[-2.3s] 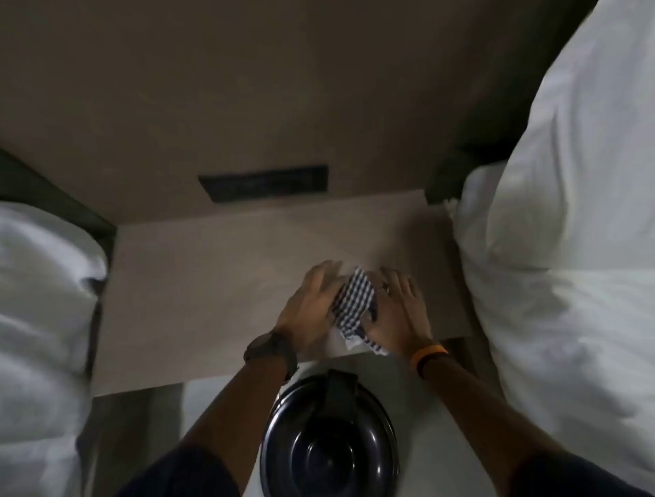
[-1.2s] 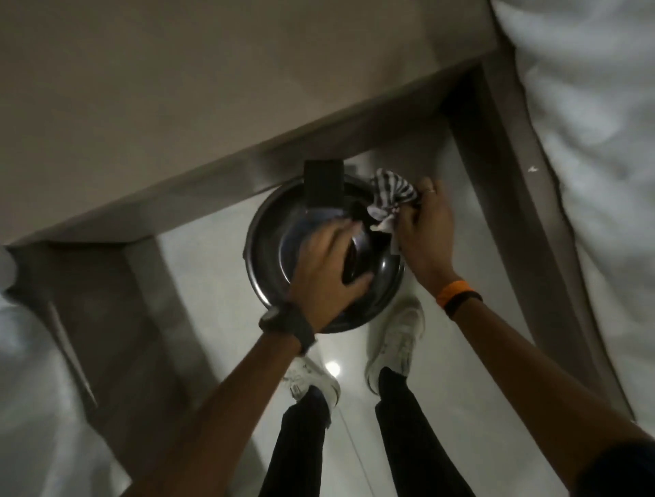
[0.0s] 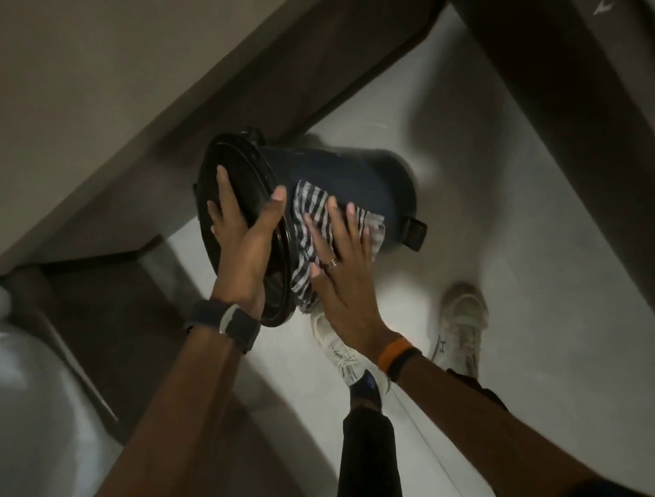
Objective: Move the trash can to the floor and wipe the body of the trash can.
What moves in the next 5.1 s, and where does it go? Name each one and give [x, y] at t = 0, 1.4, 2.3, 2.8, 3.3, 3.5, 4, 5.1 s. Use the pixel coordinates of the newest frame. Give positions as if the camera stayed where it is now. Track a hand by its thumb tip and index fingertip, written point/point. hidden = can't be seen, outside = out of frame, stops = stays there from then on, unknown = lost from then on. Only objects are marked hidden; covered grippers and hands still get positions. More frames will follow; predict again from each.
black and white checkered rag: [325, 234] [378, 222] [393, 218] [376, 203] [395, 207] [386, 213] [406, 198] [383, 161]
dark pedal trash can with black lid: [302, 215] [324, 267] [332, 261] [325, 254] [337, 258] [331, 244] [336, 203] [313, 189]
left hand: [303, 206]/[229, 157] [350, 339]/[301, 283] [325, 272]/[268, 277] [321, 256]/[274, 225] [353, 247]/[301, 217] [354, 206]/[285, 190] [413, 174]/[324, 132] [376, 230]/[277, 169]
right hand: [318, 247]/[319, 206] [369, 214]/[359, 193] [394, 211]/[380, 192] [320, 186]/[317, 197] [380, 192]/[371, 187] [376, 224]/[365, 192] [416, 191]/[419, 166] [380, 176]/[386, 146]

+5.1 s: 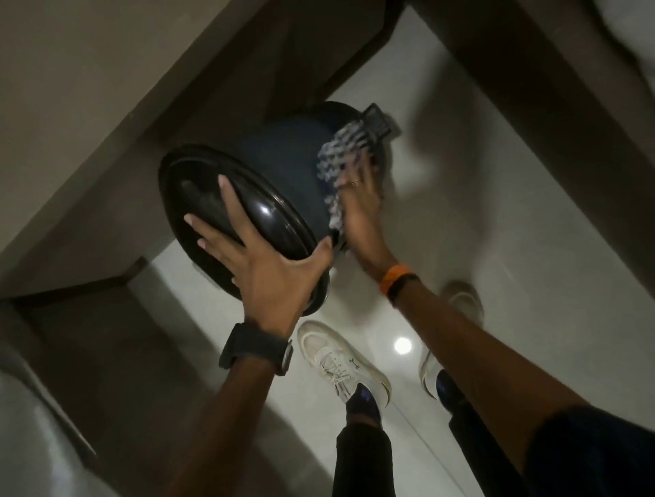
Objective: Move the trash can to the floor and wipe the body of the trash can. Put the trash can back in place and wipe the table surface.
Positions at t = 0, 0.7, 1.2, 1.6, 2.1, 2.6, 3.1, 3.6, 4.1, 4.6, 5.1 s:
black and white checkered rag: [343, 166] [340, 177] [366, 165] [341, 165] [325, 184] [338, 180] [326, 166] [352, 140] [366, 180] [398, 220] outside
dark pedal trash can with black lid: [271, 200] [259, 221] [260, 195] [250, 191] [259, 207] [253, 209] [248, 203] [247, 193] [268, 188] [278, 221] [233, 223]
left hand: [334, 238]/[223, 182] [295, 228]/[194, 174] [301, 208]/[204, 148] [315, 200]/[205, 143] [314, 252]/[222, 174] [287, 244]/[175, 185] [264, 235]/[157, 174] [336, 277]/[243, 188] [345, 253]/[318, 174] [358, 288]/[334, 234] [213, 133]/[143, 67]
right hand: [339, 181]/[344, 151] [343, 177]/[345, 151] [370, 151]/[377, 140] [340, 177]/[345, 147] [330, 192]/[325, 155] [331, 198]/[336, 165] [326, 182]/[329, 151] [351, 154]/[356, 135] [374, 174]/[356, 166] [413, 205]/[391, 207] outside

